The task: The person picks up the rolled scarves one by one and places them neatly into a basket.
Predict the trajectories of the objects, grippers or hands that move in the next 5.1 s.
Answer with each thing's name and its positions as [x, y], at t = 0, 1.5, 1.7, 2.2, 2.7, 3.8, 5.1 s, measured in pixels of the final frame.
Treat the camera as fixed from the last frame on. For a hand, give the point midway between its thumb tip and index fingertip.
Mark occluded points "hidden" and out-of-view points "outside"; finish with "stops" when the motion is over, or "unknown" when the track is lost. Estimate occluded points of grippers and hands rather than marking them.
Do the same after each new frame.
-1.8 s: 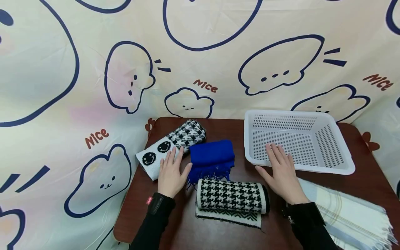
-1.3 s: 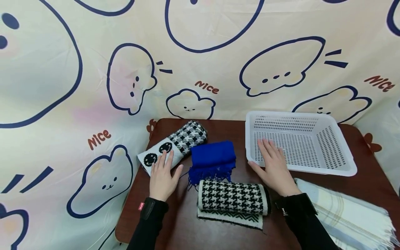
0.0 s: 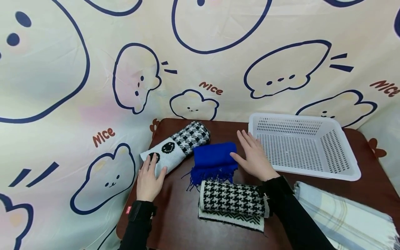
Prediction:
left hand: [166, 161] [159, 165] [158, 165] unknown
right hand: [241, 143] [220, 132] [216, 131] [213, 130] [212, 129] [210, 124] [210, 129]

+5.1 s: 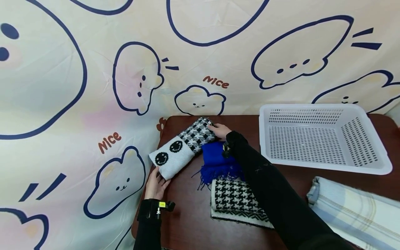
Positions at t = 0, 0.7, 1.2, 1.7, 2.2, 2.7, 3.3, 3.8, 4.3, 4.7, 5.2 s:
black and white houndstooth scarf with smiley faces: [184, 144] [184, 143] [184, 143] [184, 143] [184, 142] [185, 141] [188, 135] [194, 129] [202, 126] [212, 123] [226, 121]
left hand: [164, 166] [166, 164] [166, 163] [168, 163] [169, 161] [169, 159] [171, 154] [175, 147] [180, 141] [187, 138] [199, 134]
right hand: [218, 125] [215, 125] [214, 125] [216, 125] [213, 125] [216, 124] [221, 119] [231, 115] [243, 114] [255, 115] [272, 114]

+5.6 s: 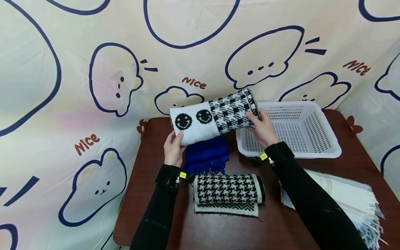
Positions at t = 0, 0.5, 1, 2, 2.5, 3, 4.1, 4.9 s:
black and white houndstooth scarf with smiley faces: [213, 117] [227, 115] [239, 115] [259, 116] [270, 116] [275, 119] [277, 121] [278, 125]
left hand: [187, 129] [199, 125] [210, 124] [228, 120] [237, 119] [244, 121] [251, 120] [255, 120]
right hand: [255, 111] [271, 111] [284, 113] [306, 113] [318, 114] [320, 117] [317, 115] [317, 119]

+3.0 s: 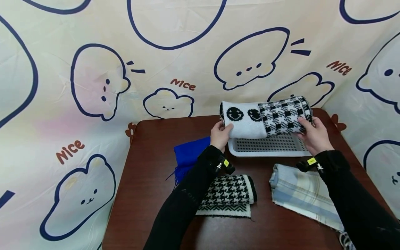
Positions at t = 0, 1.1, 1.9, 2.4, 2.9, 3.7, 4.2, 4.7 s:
black and white houndstooth scarf with smiley faces: [264, 119] [266, 121] [267, 125] [267, 126] [267, 126] stops
left hand: [234, 122] [241, 121] [245, 120] [248, 120] [248, 122] [253, 126] [252, 126] [251, 123]

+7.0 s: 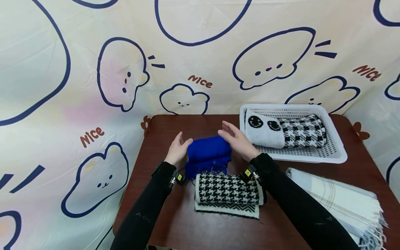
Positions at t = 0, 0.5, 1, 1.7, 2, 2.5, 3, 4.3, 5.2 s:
blue fringed scarf: [209, 153] [209, 153] [209, 154] [208, 152] [208, 152] [206, 153] [203, 154] [200, 153] [200, 147]
left hand: [192, 135] [191, 140] [192, 143] [193, 146] [194, 146] [194, 146] [193, 149] [189, 147] [187, 140]
right hand: [227, 126] [226, 130] [227, 132] [234, 133] [234, 135] [230, 137] [226, 139] [221, 142] [223, 134]

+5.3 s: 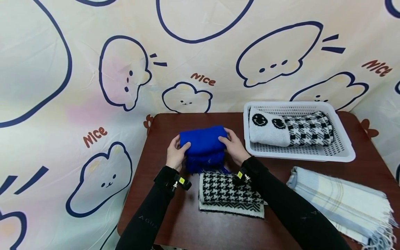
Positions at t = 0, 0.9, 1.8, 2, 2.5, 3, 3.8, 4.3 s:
blue fringed scarf: [204, 145] [220, 138] [246, 136] [251, 136] [266, 135] [276, 135] [286, 137] [288, 140]
left hand: [192, 138] [205, 130] [230, 126] [235, 125] [250, 124] [261, 125] [272, 128] [276, 130]
right hand: [229, 132] [247, 124] [276, 124] [282, 123] [297, 123] [306, 123] [316, 124] [318, 129]

